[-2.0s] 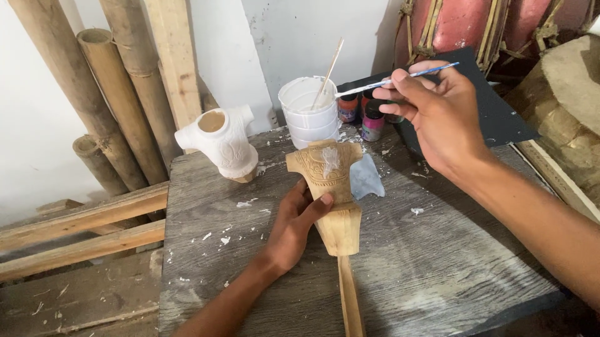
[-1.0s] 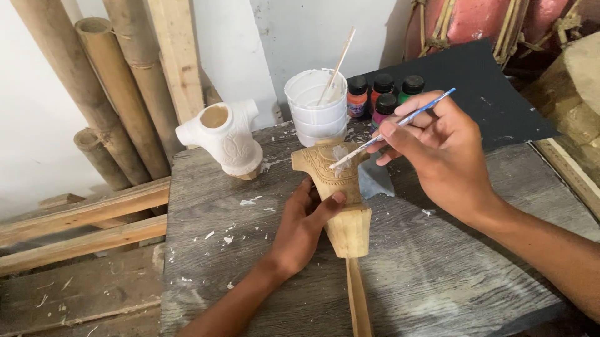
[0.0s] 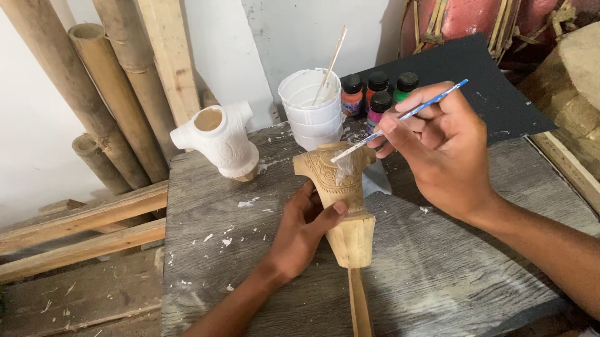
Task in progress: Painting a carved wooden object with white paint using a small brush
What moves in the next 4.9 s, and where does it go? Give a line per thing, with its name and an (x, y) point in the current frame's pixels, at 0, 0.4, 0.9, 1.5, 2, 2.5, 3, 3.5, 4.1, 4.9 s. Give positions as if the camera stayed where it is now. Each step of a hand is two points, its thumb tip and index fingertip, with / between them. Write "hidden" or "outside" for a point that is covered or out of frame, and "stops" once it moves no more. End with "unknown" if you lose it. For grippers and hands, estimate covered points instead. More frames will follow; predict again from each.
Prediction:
carved wooden puppet torso: (343, 203) (343, 203) (343, 204) (334, 192) (335, 179) (331, 166) (335, 173) (334, 177) stops
small blue-handled paintbrush: (399, 120) (399, 121) (406, 116) (418, 112) (430, 25) outside (409, 12) (403, 19) (389, 30) (388, 27)
left hand: (344, 203)/(344, 188) (345, 204)/(345, 184) (345, 203)/(347, 180) (335, 194)/(334, 164) (335, 181)/(338, 157) (333, 167)/(329, 131) (336, 174)/(338, 140) (335, 178)/(335, 146) (334, 181)/(332, 148) (333, 181)/(332, 154)
right hand: (387, 124)/(403, 110) (384, 124)/(397, 117) (392, 121)/(406, 113) (405, 124)/(417, 112) (414, 30)/(427, 3) (404, 16)/outside (382, 24)/outside (375, 28)/(393, 12) (367, 40)/(382, 25) (363, 39)/(375, 30)

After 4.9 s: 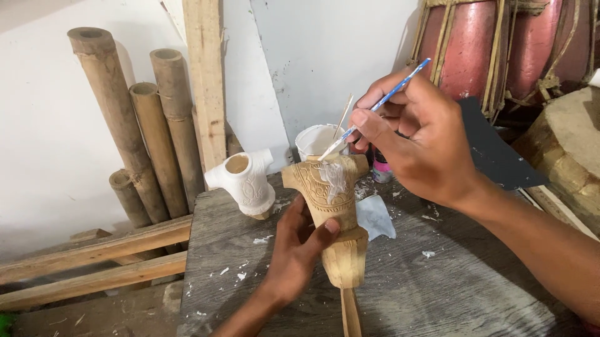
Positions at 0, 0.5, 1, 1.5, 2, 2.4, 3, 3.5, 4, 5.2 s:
small blue-handled paintbrush: (375, 109) (368, 114) (366, 115) (354, 116) (348, 135) (348, 129) (347, 126) (347, 122) (348, 136) (348, 135)
right hand: (358, 116)/(367, 110) (352, 122)/(358, 112) (350, 122)/(356, 115) (340, 129)/(338, 119) (337, 150)/(329, 146) (334, 143)/(332, 142) (333, 138)/(331, 138) (333, 136)/(331, 136) (335, 148)/(328, 143) (338, 143)/(334, 142)

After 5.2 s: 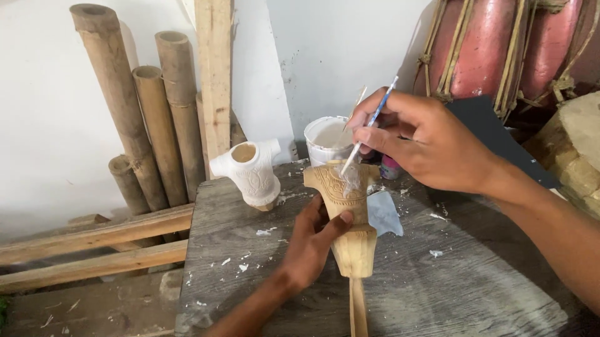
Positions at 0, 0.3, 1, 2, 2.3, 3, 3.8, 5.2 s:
small blue-handled paintbrush: (369, 125) (385, 131) (407, 142) (386, 137) (386, 144) (376, 140) (374, 141) (379, 144)
right hand: (360, 133)/(353, 133) (374, 142)/(368, 134) (398, 147)/(393, 145) (378, 145)/(370, 142) (377, 153)/(369, 149) (367, 147)/(357, 152) (367, 147)/(357, 149) (371, 155)/(354, 154)

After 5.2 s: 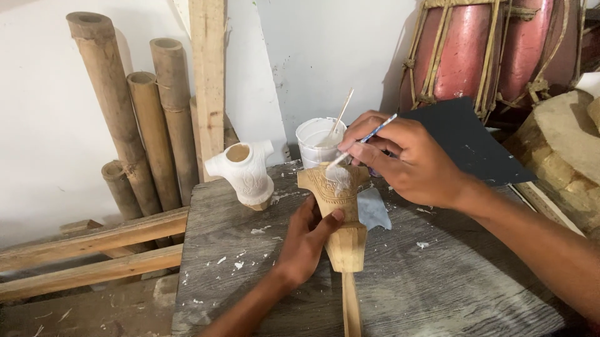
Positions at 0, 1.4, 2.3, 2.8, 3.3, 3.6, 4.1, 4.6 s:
small blue-handled paintbrush: (362, 140) (351, 144) (353, 142) (353, 152) (353, 148) (352, 144) (357, 140) (358, 139)
right hand: (355, 150)/(340, 150) (343, 150)/(332, 154) (345, 149)/(335, 152) (350, 158)/(332, 161) (351, 156)/(337, 159) (346, 151)/(335, 155) (351, 148)/(339, 149) (351, 146)/(342, 150)

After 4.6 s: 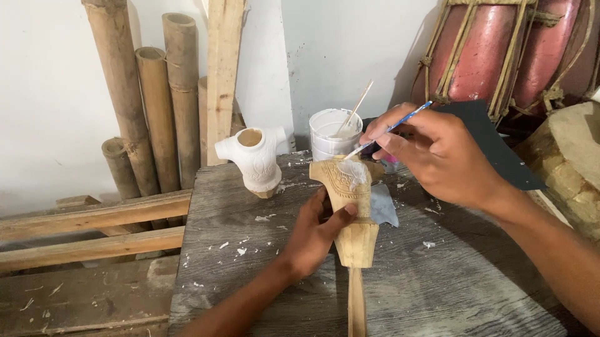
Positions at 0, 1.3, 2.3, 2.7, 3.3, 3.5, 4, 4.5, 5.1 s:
small blue-handled paintbrush: (387, 130) (392, 135) (401, 101) (351, 104) (346, 116) (349, 123) (373, 104) (385, 103) (396, 111)
right hand: (381, 137)/(368, 141) (384, 140)/(371, 145) (388, 110)/(385, 105) (355, 110)/(343, 97) (353, 113)/(346, 111) (345, 125)/(343, 120) (407, 91)/(402, 87) (427, 85)/(418, 86) (436, 100)/(427, 104)

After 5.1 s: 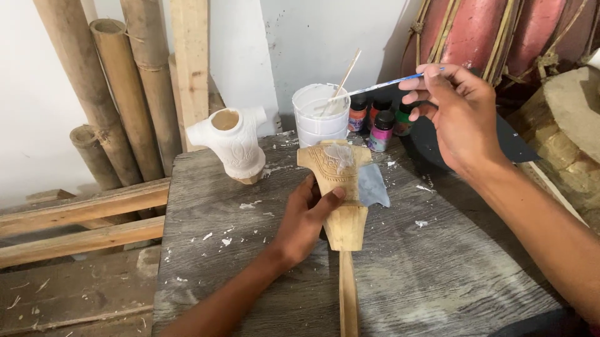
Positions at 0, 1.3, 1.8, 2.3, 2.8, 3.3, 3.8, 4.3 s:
small blue-handled paintbrush: (384, 84) (394, 126) (405, 128) (401, 123) (405, 128) (405, 127) (395, 134) (398, 134)
right hand: (428, 70)/(418, 74) (437, 104)/(427, 114) (431, 113)/(421, 122) (415, 117)/(404, 124) (421, 119)/(407, 128) (422, 122)/(404, 129) (413, 129)/(398, 136) (415, 129)/(398, 136)

